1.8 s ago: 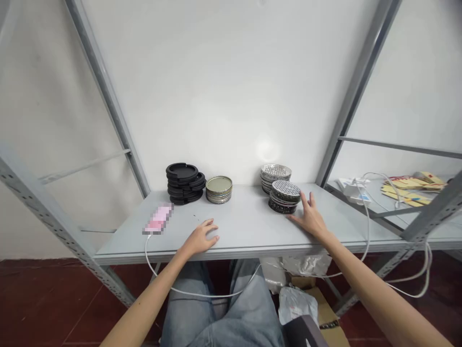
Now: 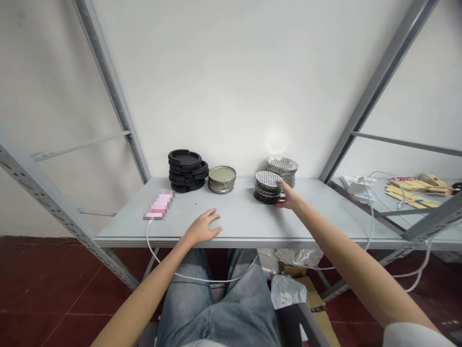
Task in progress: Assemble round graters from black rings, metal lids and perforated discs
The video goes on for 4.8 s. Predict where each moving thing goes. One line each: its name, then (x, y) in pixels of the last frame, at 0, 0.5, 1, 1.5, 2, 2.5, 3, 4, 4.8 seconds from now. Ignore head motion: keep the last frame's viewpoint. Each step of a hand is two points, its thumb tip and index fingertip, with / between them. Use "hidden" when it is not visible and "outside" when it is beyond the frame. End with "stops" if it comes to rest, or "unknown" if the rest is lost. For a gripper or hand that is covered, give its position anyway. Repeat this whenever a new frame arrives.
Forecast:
stack of small perforated discs: (269, 188) (262, 185) (256, 181) (250, 178) stops
perforated metal disc: (269, 178) (262, 175) (256, 172) (250, 170) stops
left hand: (220, 228)/(220, 217) (220, 229)/(220, 218) (220, 229)/(221, 217) (226, 211)/(223, 203) (222, 207)/(220, 200) stops

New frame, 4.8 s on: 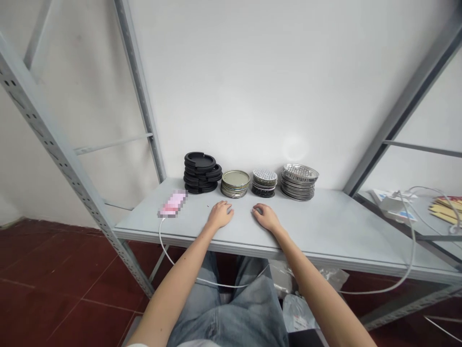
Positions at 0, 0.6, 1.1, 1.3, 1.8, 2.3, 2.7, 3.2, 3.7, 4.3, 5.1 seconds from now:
black plastic ring: (200, 160) (200, 160) (200, 160) (200, 160) (200, 160) (200, 160) (200, 160) (200, 160) (200, 160) (202, 159) (187, 149)
left hand: (232, 211)/(231, 205) (232, 210)/(231, 204) (232, 211)/(232, 207) (232, 211)/(231, 206) (232, 211)/(232, 207) (231, 211)/(232, 207) (231, 210)/(232, 207) (232, 211)/(232, 207) (199, 170)/(203, 166) (192, 164)/(196, 161) (194, 160)/(195, 158)

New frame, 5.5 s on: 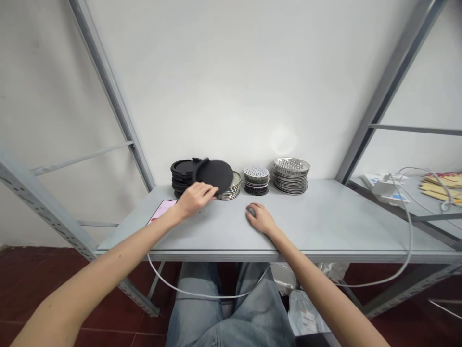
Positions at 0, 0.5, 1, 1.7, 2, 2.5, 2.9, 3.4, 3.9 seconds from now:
black plastic ring: (214, 175) (230, 214) (219, 215) (201, 213) stops
greenish metal lid: (231, 178) (231, 178) (231, 178) (231, 178) (226, 178) (224, 176) (237, 198) (243, 209) (243, 210)
left hand: (213, 196)/(216, 191) (228, 228)/(232, 223) (220, 230)/(224, 225) (220, 222)/(217, 209) (215, 223)/(213, 209) unknown
right hand: (249, 211)/(247, 208) (251, 206)/(248, 207) (250, 208)/(247, 209) (225, 188)/(223, 184) (227, 186)/(223, 185) (226, 180)/(220, 178) (246, 211)/(239, 210) (250, 223)/(245, 221) (259, 184)/(257, 177)

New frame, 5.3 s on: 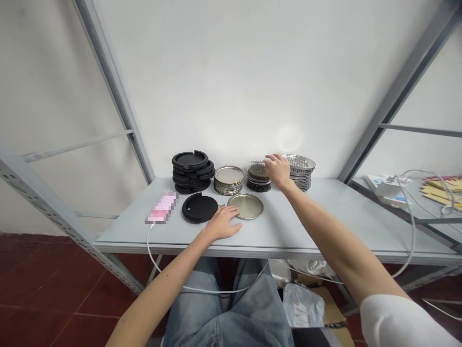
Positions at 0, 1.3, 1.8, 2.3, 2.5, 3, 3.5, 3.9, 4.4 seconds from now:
perforated metal disc: (263, 162) (247, 203) (246, 205) stops
left hand: (241, 225)/(241, 214) (237, 219)/(238, 207) stops
right hand: (267, 164)/(263, 164) (259, 210)/(254, 208) (261, 207)/(259, 197) (257, 198)/(254, 198) (258, 199)/(254, 196) (259, 202)/(253, 201) (259, 203)/(255, 205) (261, 204)/(256, 207) (254, 202)/(252, 201)

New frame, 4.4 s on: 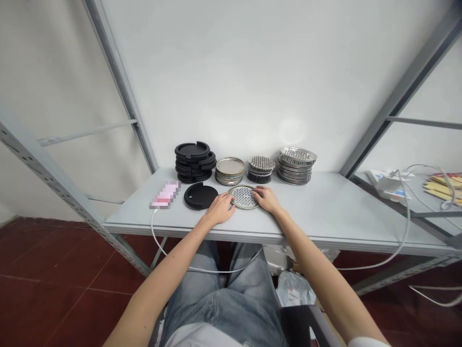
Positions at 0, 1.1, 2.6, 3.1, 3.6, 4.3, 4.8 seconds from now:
left hand: (233, 206)/(236, 200) (234, 207)/(237, 203) (234, 208)/(234, 198) (234, 208)/(235, 198) (243, 214)/(233, 201) stops
right hand: (253, 192)/(251, 191) (255, 192)/(253, 193) (246, 190)/(245, 192) (244, 190)/(243, 191) (242, 189)/(242, 191) (245, 193)/(244, 195) (246, 192)/(247, 197)

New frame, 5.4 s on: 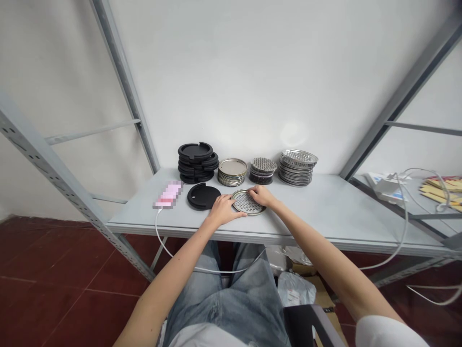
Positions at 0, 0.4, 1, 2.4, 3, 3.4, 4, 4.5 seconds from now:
left hand: (247, 215)/(237, 201) (247, 215)/(238, 201) (246, 215)/(238, 201) (246, 215)/(238, 200) (245, 215)/(237, 185) (245, 214)/(236, 188) (245, 215)/(238, 198) (245, 216)/(237, 201)
right hand: (251, 192)/(249, 196) (249, 191)/(250, 196) (248, 191)/(250, 196) (263, 194)/(260, 190) (263, 194)/(262, 188) (263, 196)/(261, 191) (264, 195)/(261, 193) (263, 195)/(260, 195)

